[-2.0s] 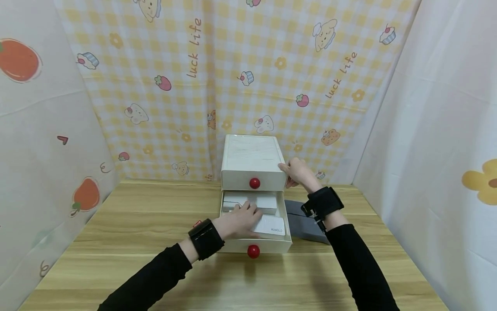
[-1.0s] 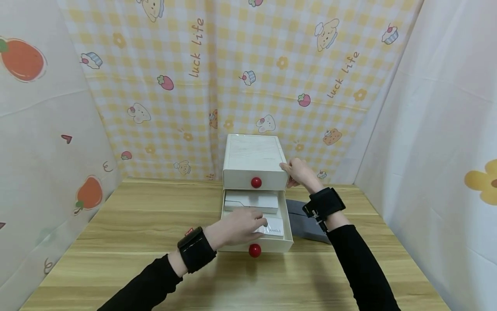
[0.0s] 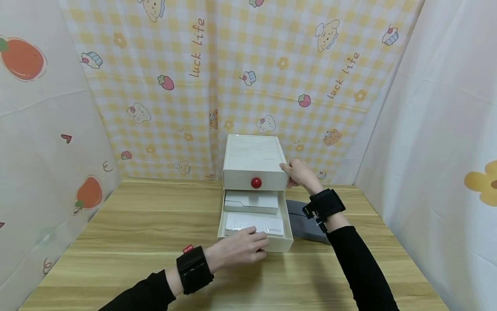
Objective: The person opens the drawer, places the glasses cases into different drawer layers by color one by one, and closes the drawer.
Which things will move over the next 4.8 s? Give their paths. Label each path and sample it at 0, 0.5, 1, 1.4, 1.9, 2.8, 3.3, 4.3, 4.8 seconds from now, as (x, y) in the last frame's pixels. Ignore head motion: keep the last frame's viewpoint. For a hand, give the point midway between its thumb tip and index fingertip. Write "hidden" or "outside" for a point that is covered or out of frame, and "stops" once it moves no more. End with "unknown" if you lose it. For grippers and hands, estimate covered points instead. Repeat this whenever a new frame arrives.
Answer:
cream drawer with red knob: (256, 242) (257, 235) (255, 213) (254, 204) (254, 199) stops
left hand: (257, 251) (261, 245) (257, 220) (256, 207) (255, 205) (230, 164) (223, 172) stops
right hand: (280, 170) (280, 169) (279, 169) (280, 170) (280, 170) (280, 170) (279, 170) (259, 218) (248, 223)

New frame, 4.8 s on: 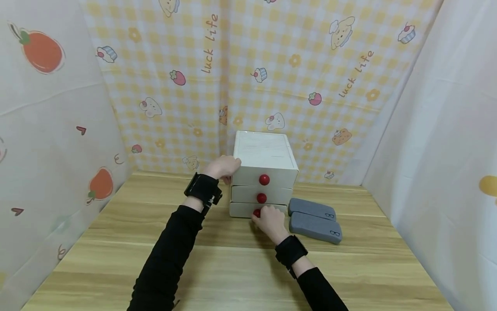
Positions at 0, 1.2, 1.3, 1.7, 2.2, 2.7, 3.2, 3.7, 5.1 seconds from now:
cream drawer with red knob: (258, 211) (258, 219) (259, 221) (258, 229) (258, 237) stops
gray glasses case: (315, 227) (315, 227) (315, 227) (315, 227) (315, 227) (315, 227) (315, 227) (315, 226) (311, 214)
right hand: (255, 220) (257, 230) (257, 233) (256, 248) (256, 260) (258, 264) (290, 221) (304, 227) (304, 217)

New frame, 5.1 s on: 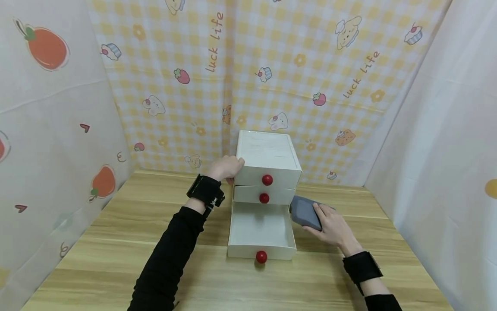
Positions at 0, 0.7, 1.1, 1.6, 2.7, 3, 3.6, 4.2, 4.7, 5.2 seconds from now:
gray glasses case: (314, 215) (270, 220) (266, 223) (265, 219) stops
right hand: (307, 218) (257, 222) (250, 223) (248, 220) (270, 214) (285, 208) (302, 208) (305, 209) (310, 209) (305, 216)

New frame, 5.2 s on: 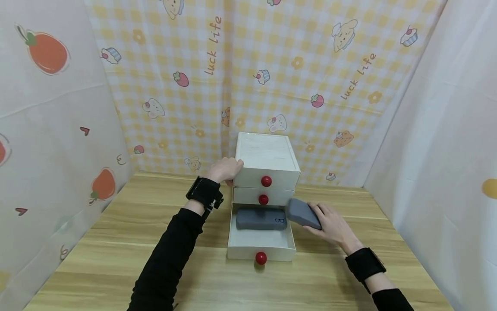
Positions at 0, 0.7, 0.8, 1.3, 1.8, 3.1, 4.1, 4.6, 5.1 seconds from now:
cream drawer with red knob: (261, 242) (261, 242) (261, 242) (261, 242) (261, 242) (260, 247) (259, 240) (261, 220) (261, 214)
gray glasses case: (309, 217) (275, 222) (271, 224) (262, 230) (260, 233) (261, 222) (261, 222) (261, 222) hidden
right hand: (304, 217) (268, 223) (263, 226) (254, 234) (252, 234) (252, 262) (249, 253) (254, 228) (254, 221)

